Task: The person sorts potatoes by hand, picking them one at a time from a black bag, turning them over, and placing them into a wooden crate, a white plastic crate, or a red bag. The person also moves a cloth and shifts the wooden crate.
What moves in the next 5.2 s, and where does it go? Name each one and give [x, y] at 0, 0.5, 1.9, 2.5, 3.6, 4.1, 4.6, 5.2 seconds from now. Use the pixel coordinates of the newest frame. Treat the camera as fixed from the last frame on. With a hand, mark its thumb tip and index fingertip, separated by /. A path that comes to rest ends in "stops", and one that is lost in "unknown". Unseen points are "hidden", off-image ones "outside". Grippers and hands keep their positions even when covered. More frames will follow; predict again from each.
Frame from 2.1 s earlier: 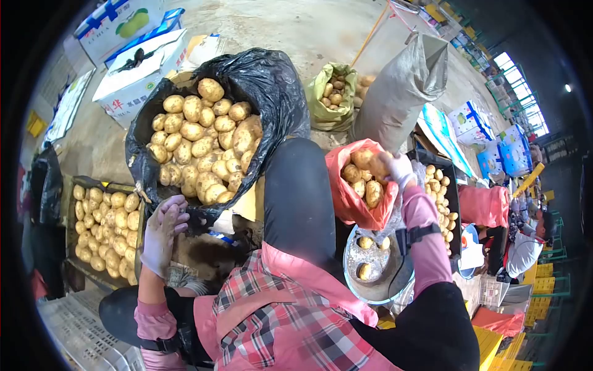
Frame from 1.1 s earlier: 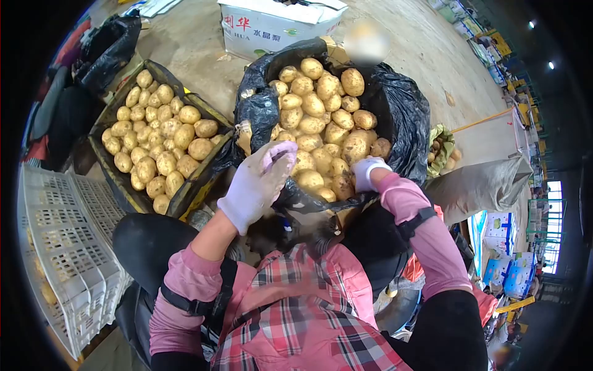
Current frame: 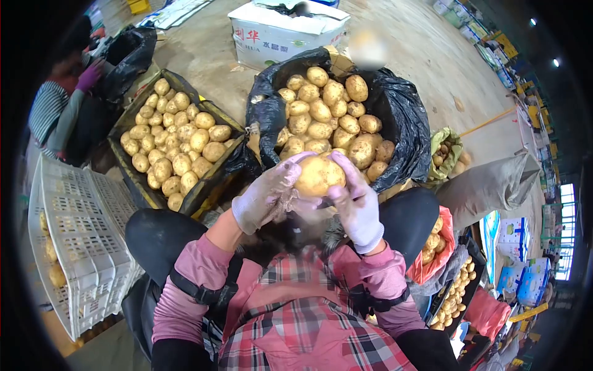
round yellow potato: [319, 176] [300, 178] [275, 186] [150, 148] hidden hidden hidden hidden
oval yellow potato: hidden hidden hidden hidden [348, 168] [305, 152] [290, 156] [247, 176]
left hand: [302, 171]/[316, 158] [289, 185]/[299, 162] [276, 181]/[279, 164] [151, 135]/[151, 138] [257, 130]/[267, 131] [295, 147]/[302, 153] [291, 148]/[289, 146] [235, 160]/[247, 156]
right hand: [330, 185]/[338, 155] [330, 173]/[324, 156] [288, 169]/[290, 158] [288, 183]/[297, 171] [339, 174]/[348, 164] [309, 166]/[302, 131] [292, 168]/[286, 137] [284, 167]/[282, 159]

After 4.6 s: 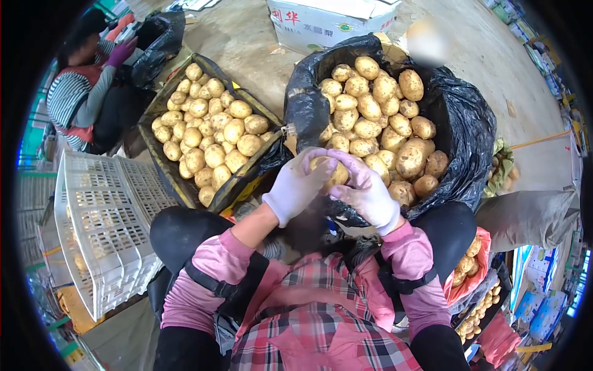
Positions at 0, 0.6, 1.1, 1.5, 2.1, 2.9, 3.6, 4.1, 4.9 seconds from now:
oval yellow potato: [330, 173] [278, 194] [205, 139] hidden hidden hidden hidden hidden hidden
round potato with dirt patches: hidden hidden hidden hidden [358, 180] [312, 211] [313, 208] [295, 193] [195, 120]
left hand: [331, 163]/[329, 158] [264, 177]/[280, 168] [210, 136]/[208, 134] [250, 137]/[243, 127] [315, 202]/[318, 181] [294, 178]/[304, 176] [282, 218]/[311, 178] [290, 217]/[286, 160] [204, 115]/[194, 115]
right hand: [331, 190]/[326, 152] [322, 186]/[320, 173] [318, 191]/[325, 176] [339, 176]/[343, 167] [348, 184]/[361, 170] [321, 219]/[330, 179] [328, 215]/[343, 173] [333, 189]/[332, 167] [313, 182]/[328, 173]

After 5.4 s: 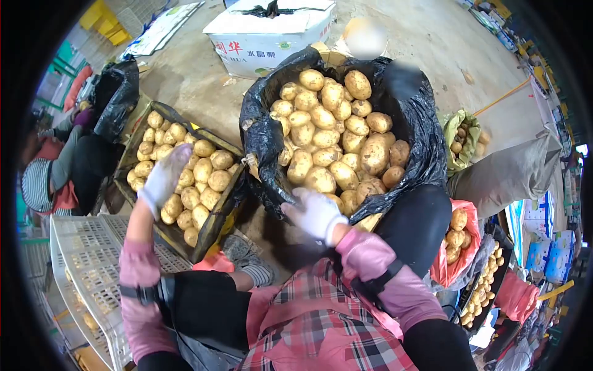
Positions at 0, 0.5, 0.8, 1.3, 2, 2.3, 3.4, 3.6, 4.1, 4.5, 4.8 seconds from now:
oval potato with dark spots: hidden [353, 198] [277, 226] [255, 228] [230, 232] [233, 242] [248, 242] [275, 229] [499, 235] [448, 254] [449, 265]
left hand: [185, 157]/[189, 150] [262, 200]/[266, 193] [266, 202]/[290, 207] [247, 208]/[269, 204] [254, 242]/[240, 172] [258, 263]/[244, 180] [274, 249]/[255, 198] [283, 260]/[271, 198] [286, 205]/[282, 177] [246, 174]/[258, 165] [242, 180]/[256, 170]
right hand: [289, 204]/[297, 194] [350, 199]/[351, 181] [301, 227]/[297, 173] [296, 208]/[291, 170] [275, 236]/[288, 168] [301, 227]/[291, 183] [266, 200]/[272, 194] [284, 184]/[284, 189] [486, 219]/[495, 208] [444, 261]/[442, 247] [458, 172]/[460, 159]

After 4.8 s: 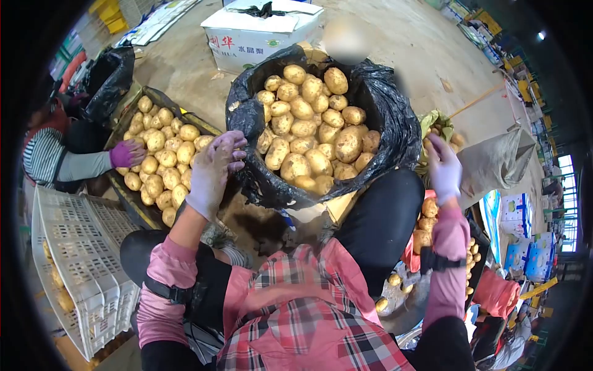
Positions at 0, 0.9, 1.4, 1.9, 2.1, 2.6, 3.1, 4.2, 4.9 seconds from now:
large long potato: [348, 144] [345, 143] [343, 154] [322, 158] [298, 150] [62, 280] [71, 328] stops
large oval potato: hidden hidden hidden hidden hidden hidden hidden [294, 169] [125, 193]
left hand: [227, 137]/[240, 135] [213, 124]/[221, 117] [222, 125]/[229, 124] [244, 138]/[244, 144] [272, 158]/[270, 159] [55, 321]/[50, 270] [81, 214]/[90, 191] [199, 133]/[209, 131] [98, 224]/[118, 180]
right hand: [425, 151]/[427, 140] [340, 146]/[332, 138] [328, 153]/[336, 138] [329, 146]/[317, 136] [322, 136]/[298, 116] [357, 144]/[323, 124] [381, 144]/[359, 128] [291, 177]/[287, 165] [309, 101]/[299, 105]

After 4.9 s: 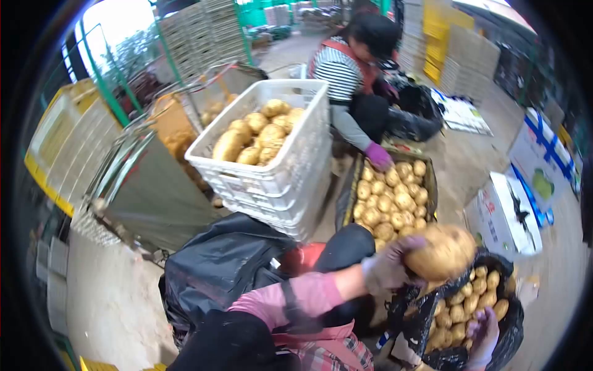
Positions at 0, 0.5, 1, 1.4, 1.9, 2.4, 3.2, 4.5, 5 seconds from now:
large oval potato: [440, 252] [240, 150] hidden hidden hidden hidden hidden hidden [247, 153]
large muddy potato: hidden hidden hidden hidden [459, 344] [456, 305] [448, 280] [453, 282] [446, 254]
oblong yellow potato: hidden hidden hidden hidden hidden hidden hidden [443, 321] [460, 317]
left hand: [419, 237]/[434, 233] [252, 138]/[236, 125] [445, 317]/[454, 305] [441, 340]/[450, 330] [448, 321]/[454, 312] [460, 289]/[461, 300] [446, 261]/[451, 275] [451, 266]/[457, 279] [444, 241]/[447, 239]
right hand: [494, 315]/[486, 309] [483, 341]/[484, 332] outside [487, 343]/[494, 335] [451, 346]/[455, 346] [499, 305]/[491, 307] [477, 325]/[472, 328] [437, 317]/[456, 313] [467, 310]/[459, 303]

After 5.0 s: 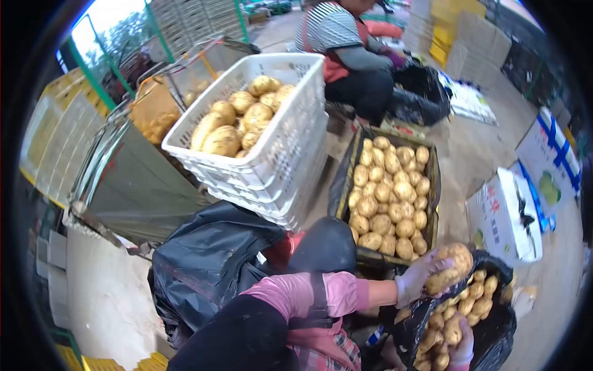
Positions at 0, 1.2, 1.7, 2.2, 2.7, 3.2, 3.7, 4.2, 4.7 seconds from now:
large muddy potato: [448, 269] [245, 109] hidden hidden hidden hidden hidden hidden hidden
oblong yellow potato: [454, 329] outside outside outside hidden hidden hidden hidden hidden
plump speckled potato: hidden hidden hidden hidden [465, 340] [470, 324] [451, 329] [448, 328] outside
left hand: [448, 257]/[451, 250] [249, 128]/[246, 121] [255, 88]/[252, 80] [454, 332]/[469, 319] [461, 310]/[464, 301] [446, 317]/[450, 300] [448, 336]/[461, 313] [462, 308]/[462, 314] [456, 320]/[456, 317]
right hand: [462, 323]/[454, 314] outside outside outside [471, 337]/[476, 334] [464, 332]/[476, 316] [450, 342]/[464, 325] [452, 344]/[453, 324] outside/[471, 369]

